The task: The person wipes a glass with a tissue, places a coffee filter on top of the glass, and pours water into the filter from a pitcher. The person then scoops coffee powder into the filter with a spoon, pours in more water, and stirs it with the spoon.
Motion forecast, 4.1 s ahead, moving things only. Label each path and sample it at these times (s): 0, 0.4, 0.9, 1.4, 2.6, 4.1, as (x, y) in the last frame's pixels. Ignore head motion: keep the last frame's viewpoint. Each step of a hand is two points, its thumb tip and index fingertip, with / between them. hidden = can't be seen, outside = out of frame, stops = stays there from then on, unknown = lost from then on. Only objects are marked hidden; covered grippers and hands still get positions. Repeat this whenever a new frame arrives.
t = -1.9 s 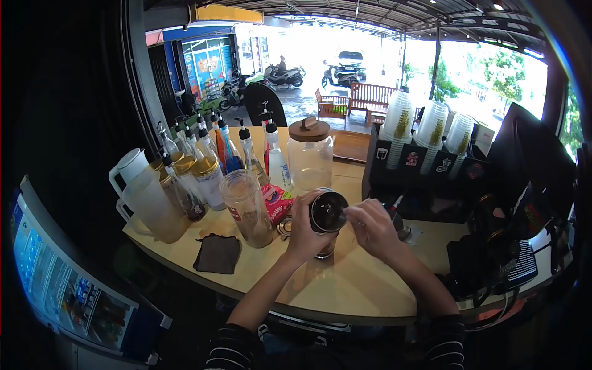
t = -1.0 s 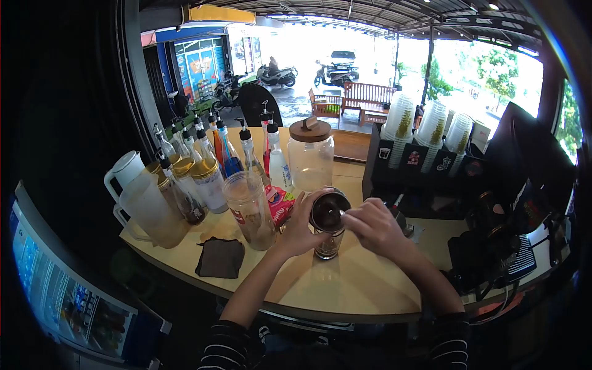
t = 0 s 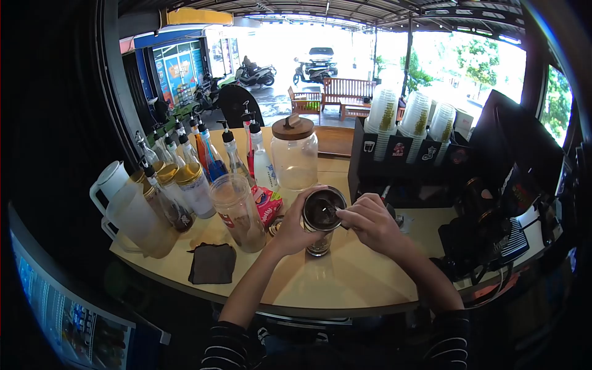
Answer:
metal spoon: (335, 210) (333, 216) (333, 212) (327, 210) (294, 196) (295, 197)
small stainless steel pitcher: (389, 215) (389, 215) (389, 215) (389, 215) (377, 197) (350, 183)
left hand: (331, 232)/(322, 188) (334, 227)/(315, 189) (333, 227)/(312, 194) (328, 219)/(327, 206) (286, 191)/(286, 193) (290, 193)/(290, 193)
right hand: (345, 228)/(340, 217) (345, 226)/(339, 217) (336, 218)/(331, 211) (335, 216)/(331, 207) (396, 180)/(399, 189) (353, 164)/(364, 165)

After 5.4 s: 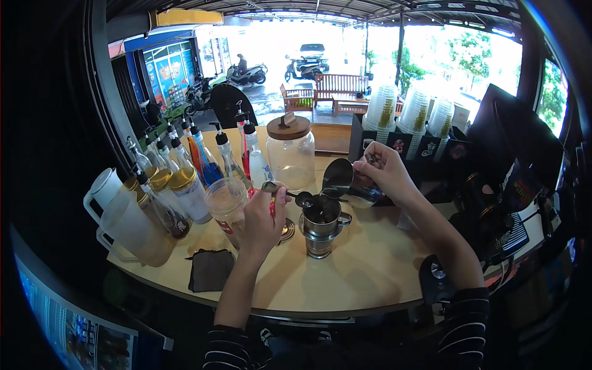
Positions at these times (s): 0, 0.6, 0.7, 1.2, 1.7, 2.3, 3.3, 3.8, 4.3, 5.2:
metal spoon: (288, 193) (285, 196) (286, 196) (299, 199) (309, 205) (321, 214) (337, 209) (345, 206) (346, 207) (338, 216)
small stainless steel pitcher: (352, 183) (351, 182) (354, 181) (376, 193) (380, 229) (391, 240) stops
left hand: (283, 190)/(283, 191) (279, 193)/(280, 192) (279, 193)/(280, 192) (291, 194)/(293, 194) (309, 206)/(309, 199) (317, 216)/(320, 210) (341, 228)/(317, 204) (337, 227)/(314, 193) (332, 227)/(312, 187) (338, 222)/(316, 187)
right hand: (353, 163)/(365, 164) (353, 160)/(367, 161) (356, 160)/(371, 161) (376, 168)/(387, 172) (389, 210)/(395, 212) (386, 215)/(390, 204) (341, 212)/(337, 207) (348, 207)/(346, 204) (356, 209)/(351, 206) (347, 235)/(341, 227)

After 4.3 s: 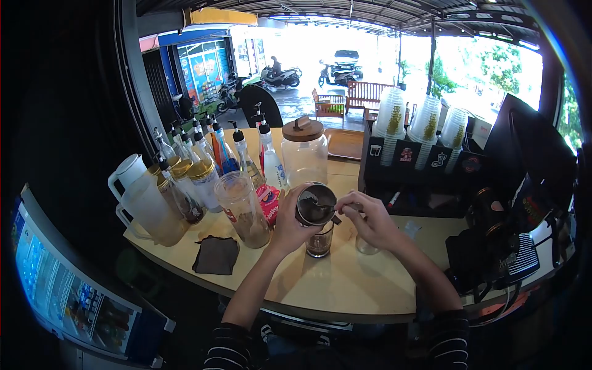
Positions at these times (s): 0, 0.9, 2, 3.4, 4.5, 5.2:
metal spoon: (335, 206) (327, 215) (340, 204) (346, 188) (345, 198) (333, 203)
right hand: (343, 209)/(339, 206) (334, 234)/(328, 225) (348, 206)/(345, 206) (318, 200)/(323, 196) (341, 203)/(337, 203) (332, 203)/(336, 203)

